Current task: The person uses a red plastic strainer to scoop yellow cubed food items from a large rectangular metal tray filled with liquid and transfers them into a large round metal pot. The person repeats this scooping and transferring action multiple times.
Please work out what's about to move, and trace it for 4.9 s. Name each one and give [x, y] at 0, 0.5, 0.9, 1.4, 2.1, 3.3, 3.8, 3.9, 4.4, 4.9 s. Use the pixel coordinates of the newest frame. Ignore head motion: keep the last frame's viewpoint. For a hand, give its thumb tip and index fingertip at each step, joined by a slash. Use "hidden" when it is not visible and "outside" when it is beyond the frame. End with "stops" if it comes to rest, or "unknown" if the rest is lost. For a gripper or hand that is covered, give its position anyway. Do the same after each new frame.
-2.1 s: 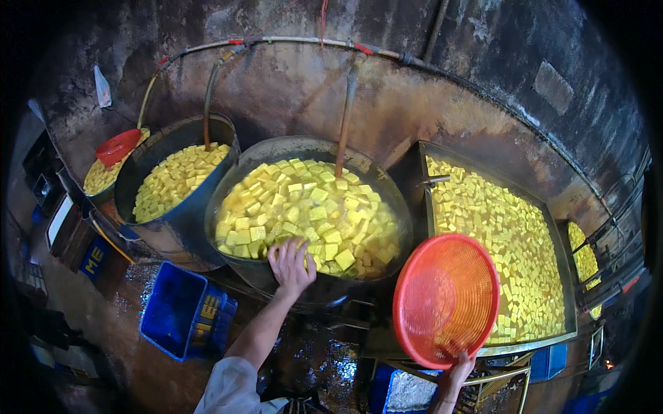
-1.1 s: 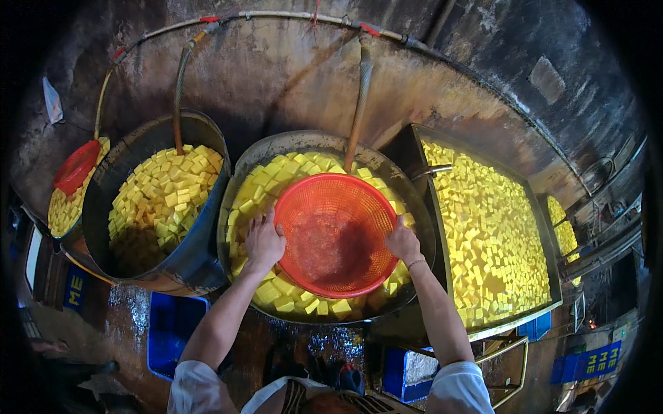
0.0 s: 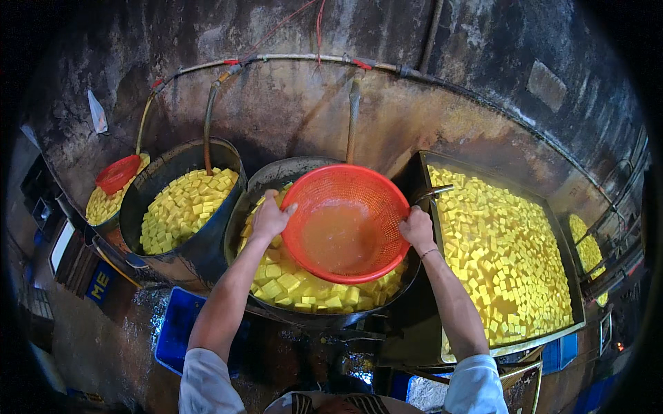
red plastic strainer: [345, 223] [410, 190] [536, 238] [553, 257] [526, 267] [490, 301] [486, 291] [488, 290] [484, 286] [481, 286]
left hand: [296, 207]/[276, 192] [348, 303]/[338, 280] [420, 286]/[424, 253] [411, 244]/[420, 218] [408, 242]/[414, 223] [432, 248]/[431, 237] [421, 244]/[420, 237] [422, 244]/[421, 237] [421, 240]/[421, 235] [420, 242]/[419, 232]
right hand: [405, 221]/[412, 218] [421, 250]/[423, 245] [534, 288]/[533, 282] [564, 270]/[570, 261] [523, 288]/[531, 272] [494, 303]/[494, 305] [502, 288]/[507, 281] [504, 286]/[509, 279] [499, 285]/[504, 281] [500, 294]/[505, 290]

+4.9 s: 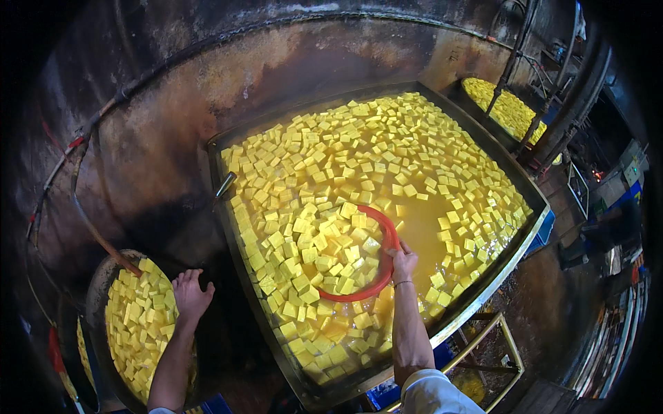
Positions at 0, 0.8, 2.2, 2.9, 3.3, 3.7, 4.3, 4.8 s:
red plastic strainer: [355, 254] [383, 260] [137, 328] [123, 310] [302, 354] [327, 369] [286, 410] outside
batch of yellow food cubes: [347, 252] [378, 257] [136, 330] [140, 352] hidden hidden hidden hidden
left hand: [209, 283]/[201, 273] [348, 284]/[343, 283] [153, 365]/[161, 364] [197, 354]/[191, 357] [182, 395]/[183, 377] [157, 387]/[143, 382] outside outside
right hand: [389, 250]/[396, 237] [427, 270]/[427, 256] [126, 298]/[115, 260] [93, 316]/[89, 305] [362, 413]/[366, 380] outside/[387, 392] outside outside

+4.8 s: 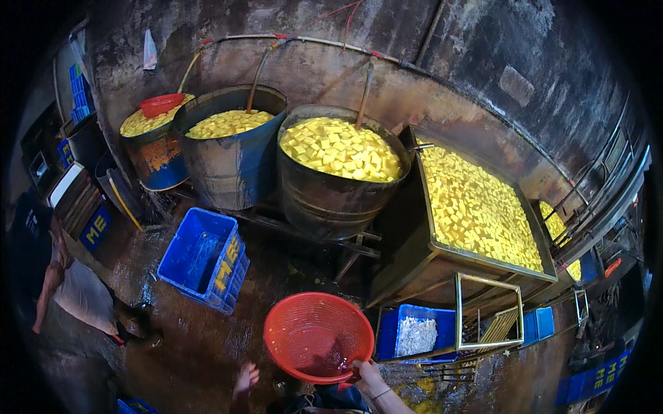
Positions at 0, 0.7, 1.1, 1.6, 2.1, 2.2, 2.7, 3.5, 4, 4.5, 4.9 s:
red plastic strainer: [319, 337] [355, 183] [347, 141] [348, 155] [347, 159] [353, 149] [376, 127] [500, 194] [497, 179] [485, 205] [487, 223]
left hand: [244, 356]/[250, 355] [303, 167]/[293, 156] [308, 130]/[301, 123] [312, 147]/[307, 136] [314, 151]/[305, 141] [319, 141]/[306, 130] [334, 154]/[325, 146] [402, 178]/[403, 157] [392, 160]/[397, 150] [387, 156]/[392, 146] [394, 162]/[395, 148]
right hand: [350, 363]/[352, 356] [407, 197]/[417, 181] [381, 144]/[384, 132] [377, 162]/[383, 149] [379, 159]/[382, 150] [385, 150]/[388, 141] [402, 155]/[403, 153] [507, 218]/[510, 217] [498, 193]/[500, 178] [488, 220]/[488, 204] [484, 238]/[493, 222]

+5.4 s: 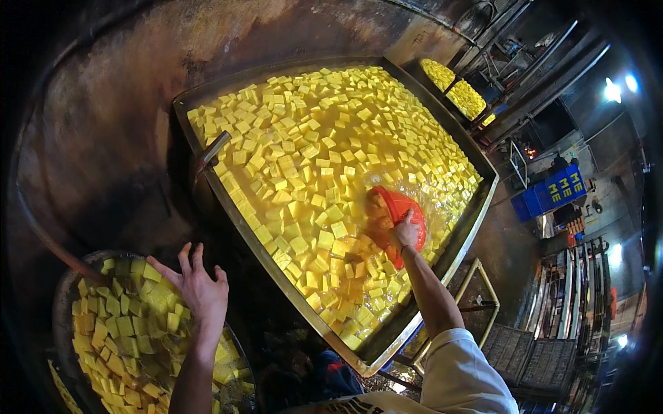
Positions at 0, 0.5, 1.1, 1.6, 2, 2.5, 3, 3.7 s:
red plastic strainer: [397, 225] [377, 229] [371, 222] [363, 217] [358, 218] [373, 219] [396, 229] [194, 374]
batch of yellow food cubes: hidden hidden hidden hidden [348, 217] [368, 216] [387, 228] [177, 378]
left hand: [214, 270]/[198, 246] [207, 270]/[195, 254] [195, 276]/[188, 264] [193, 275]/[185, 263] [272, 262]/[264, 247] [348, 242]/[342, 242] [373, 274]/[365, 264] outside/[198, 411]
right hand: [394, 232]/[416, 209] [383, 222]/[387, 223] [390, 207]/[391, 193] [389, 208]/[391, 195] [390, 218]/[395, 205] [406, 225]/[406, 213] [438, 230]/[433, 209] [274, 318]/[235, 260]

